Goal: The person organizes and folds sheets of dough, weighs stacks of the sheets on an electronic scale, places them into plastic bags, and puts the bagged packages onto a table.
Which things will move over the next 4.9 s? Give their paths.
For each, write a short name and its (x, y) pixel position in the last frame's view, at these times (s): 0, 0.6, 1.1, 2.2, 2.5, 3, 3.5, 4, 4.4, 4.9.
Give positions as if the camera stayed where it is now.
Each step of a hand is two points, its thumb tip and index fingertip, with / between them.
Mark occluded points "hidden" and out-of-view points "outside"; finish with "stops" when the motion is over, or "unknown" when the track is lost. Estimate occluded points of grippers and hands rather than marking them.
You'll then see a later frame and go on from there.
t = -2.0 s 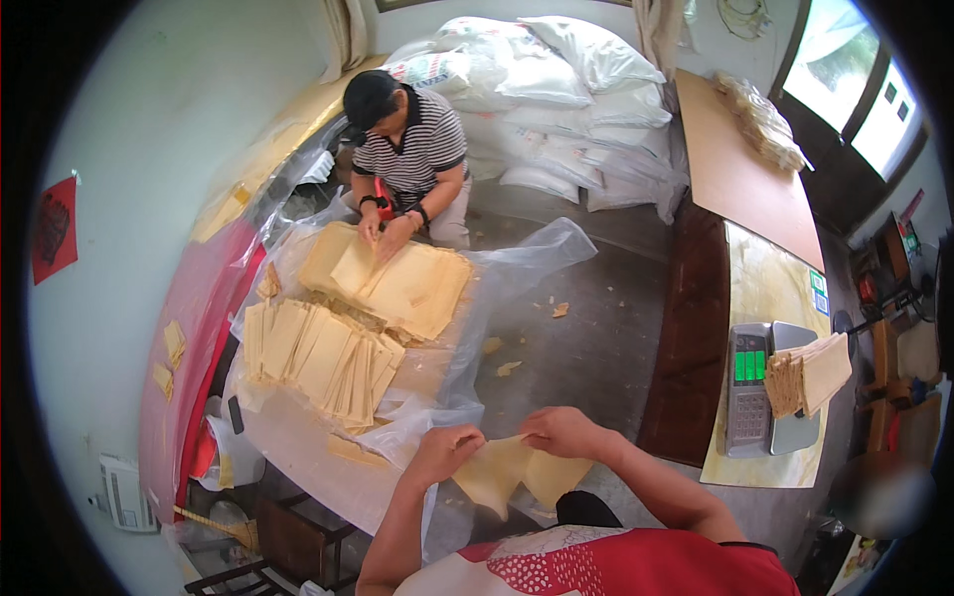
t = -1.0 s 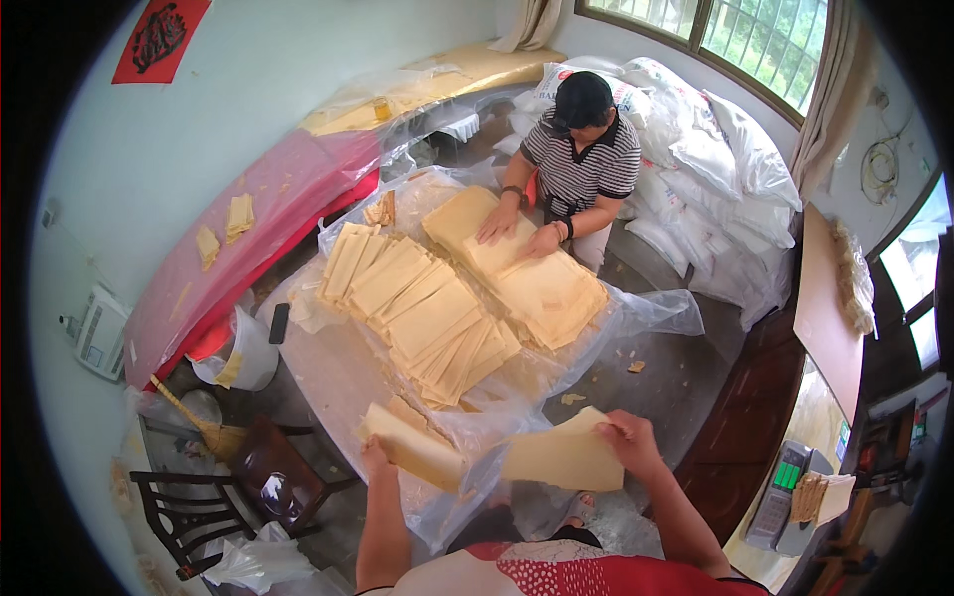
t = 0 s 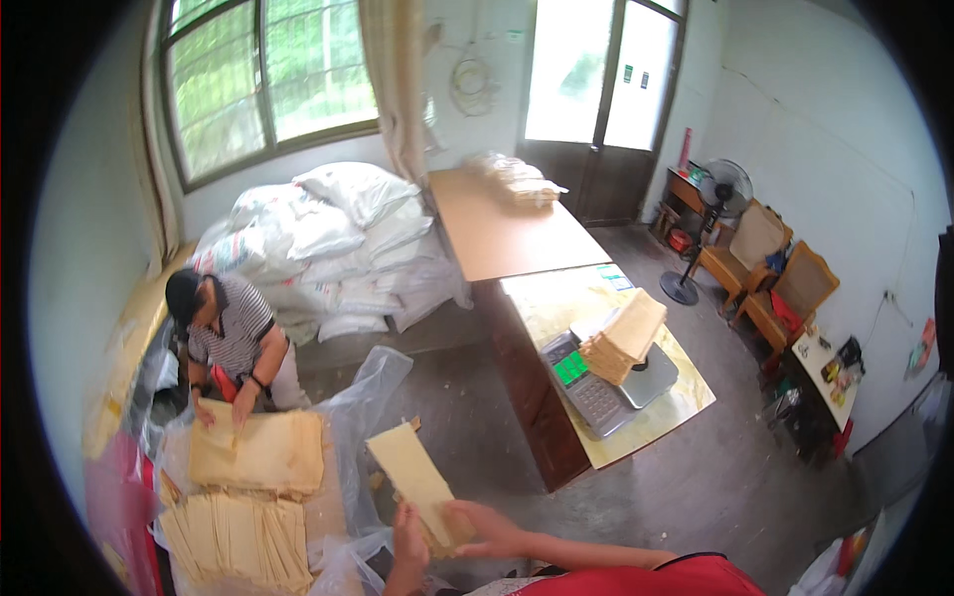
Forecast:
pale yellow dough sheet: (419, 484) (660, 449) (686, 430) (625, 344) (625, 344) hidden hidden hidden hidden hidden
left hand: (414, 505)/(418, 489) (643, 409)/(646, 390) (633, 355)/(626, 329) (625, 332)/(618, 327) (605, 332)/(598, 327) (574, 346)/(567, 342) (562, 357)/(557, 356) (524, 446)/(516, 447) (579, 532)/(568, 529) outside
right hand: (457, 545)/(445, 517) (665, 455)/(657, 454) (691, 435)/(686, 431) (646, 356)/(645, 361) (657, 362)/(655, 373) (650, 362)/(645, 374) (652, 364)/(646, 375) (607, 414)/(604, 423) (695, 493)/(684, 505) unknown

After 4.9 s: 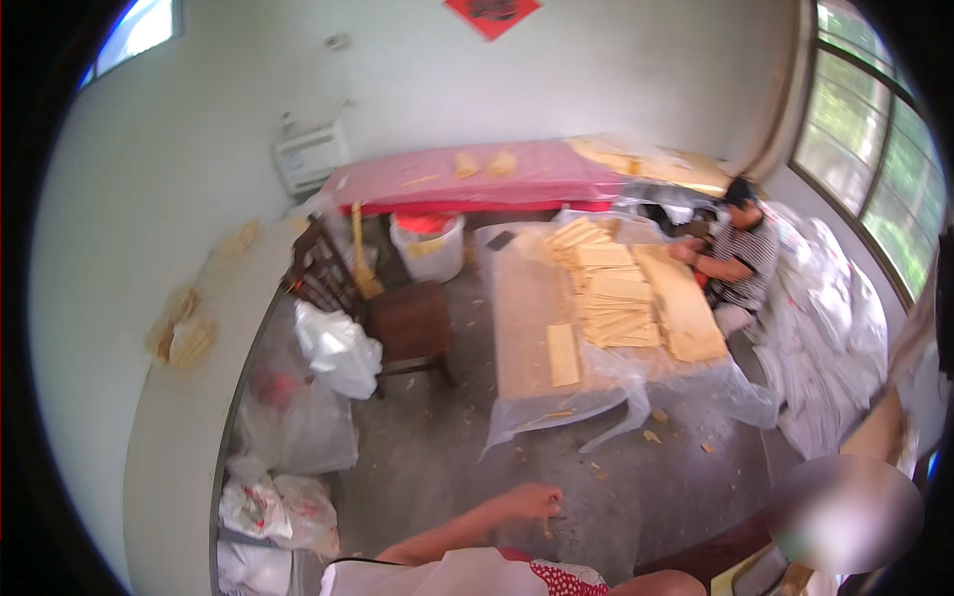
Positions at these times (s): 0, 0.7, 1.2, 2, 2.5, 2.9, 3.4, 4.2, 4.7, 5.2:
clear plastic bag: hidden hidden hidden (340, 367) (355, 380) (360, 376) (422, 341) (618, 434) (693, 443) (767, 467)
left hand: (558, 509)/(558, 500) (376, 470)/(376, 471) (341, 442)/(340, 444) (320, 412)/(321, 415) (338, 375)/(341, 368) (350, 366)/(355, 362) (470, 376)/(465, 373) (632, 483)/(635, 467) (700, 485)/(701, 485) (756, 497)/(756, 491)
right hand: outside (325, 400)/(324, 400) (354, 377)/(355, 370) (347, 357)/(354, 363) (377, 399)/(382, 399) (371, 395)/(372, 393) (470, 392)/(483, 381) (625, 488)/(626, 492) (674, 509)/(670, 515) (756, 503)/(755, 511)

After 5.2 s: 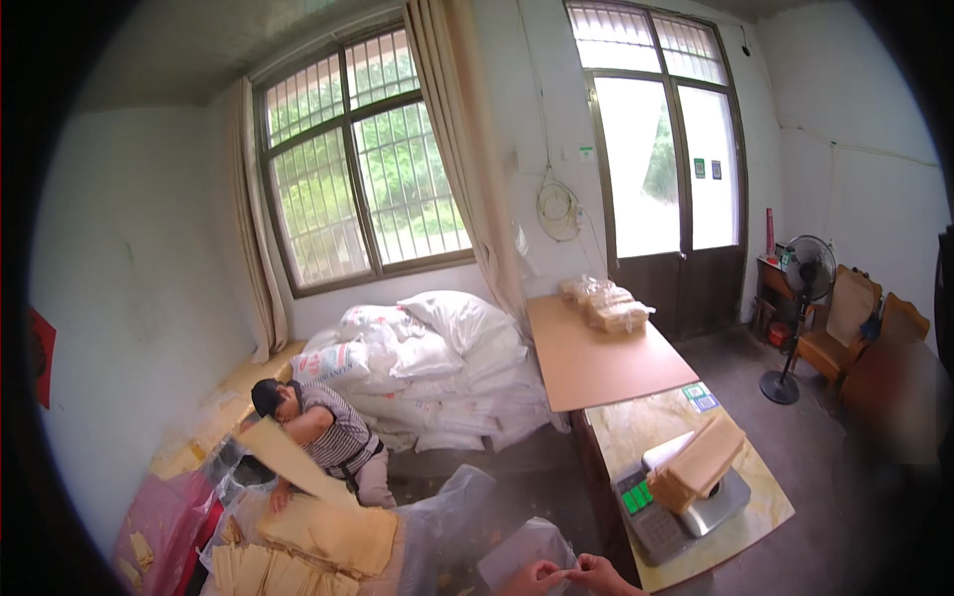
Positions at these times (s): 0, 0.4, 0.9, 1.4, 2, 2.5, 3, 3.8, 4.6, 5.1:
stack of folded dough sheets: (696, 465) (696, 465) (696, 465) (696, 465) (696, 465) (701, 459) (694, 482) (695, 482) (687, 483) (685, 456)
clear plastic bag: (528, 556) (561, 520) (581, 465) (560, 442) (560, 468) (570, 464) (619, 456) (640, 449) (635, 448) (632, 428)
left hand: (559, 575)/(552, 568) (589, 540)/(591, 545) (586, 481)/(586, 485) (508, 426)/(505, 429) (550, 458)/(553, 440) (538, 420)/(544, 419) (684, 464)/(678, 471) (691, 469)/(693, 464) (683, 460)/(683, 466) (648, 405)/(651, 401)
right hand: (566, 572)/(575, 574) (585, 550)/(594, 552) (591, 487)/(588, 496) (620, 454)/(616, 456) (577, 439)/(572, 444) (672, 445)/(685, 435) (709, 470)/(719, 476) (713, 463)/(727, 475) (702, 473)/(695, 479) (706, 451)/(691, 455)

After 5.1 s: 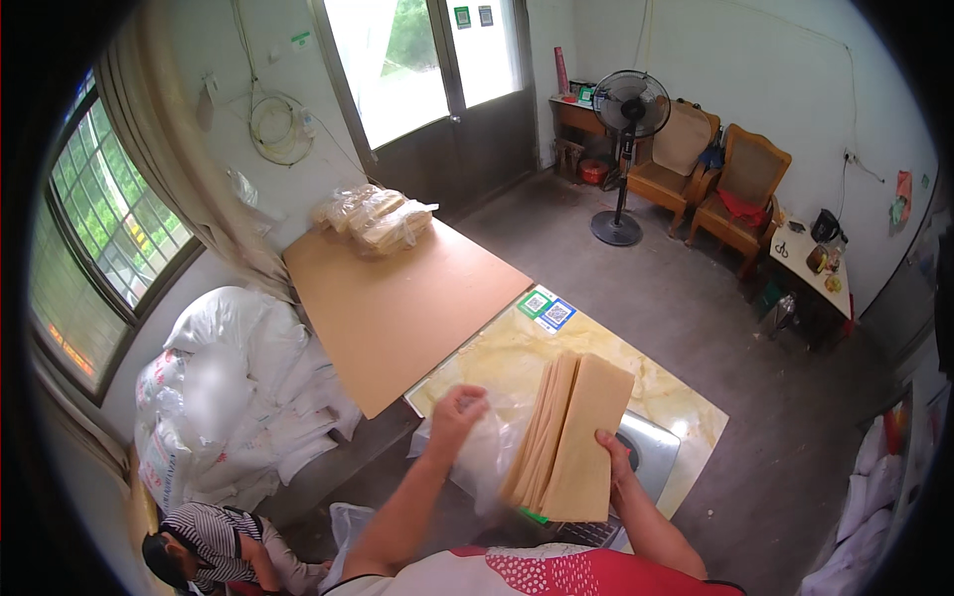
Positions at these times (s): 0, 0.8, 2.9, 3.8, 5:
stack of folded dough sheets: (569, 437) (440, 446) (406, 361) (347, 341) hidden
clear plastic bag: (480, 450) (372, 335) (376, 355) (324, 326) (340, 344)
left hand: (484, 406)/(484, 393) (379, 400)/(401, 387) (317, 406)/(324, 389) (257, 342)/(258, 344) (341, 354)/(354, 364)
right hand: (601, 433)/(577, 432) (445, 413)/(428, 422) (416, 352)/(417, 354) (396, 318)/(403, 310) (332, 325)/(334, 330)

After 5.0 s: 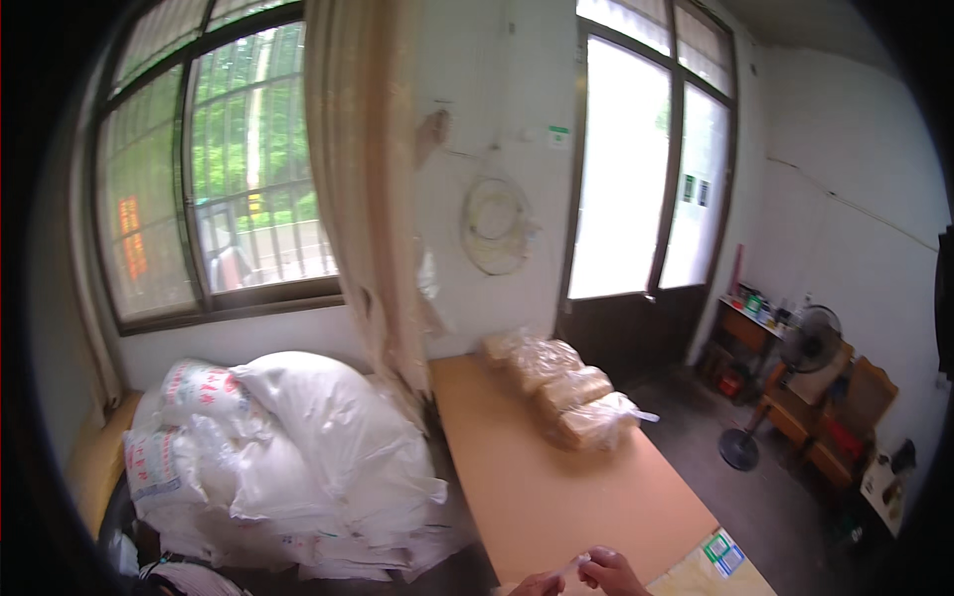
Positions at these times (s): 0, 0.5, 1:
clear plastic bag: (571, 575) (556, 566) (541, 557)
left hand: (557, 578)/(564, 590) (528, 547)/(543, 561) (556, 557)/(565, 574)
right hand: (587, 562)/(583, 567) (548, 586)/(556, 588) (571, 581)/(570, 580)

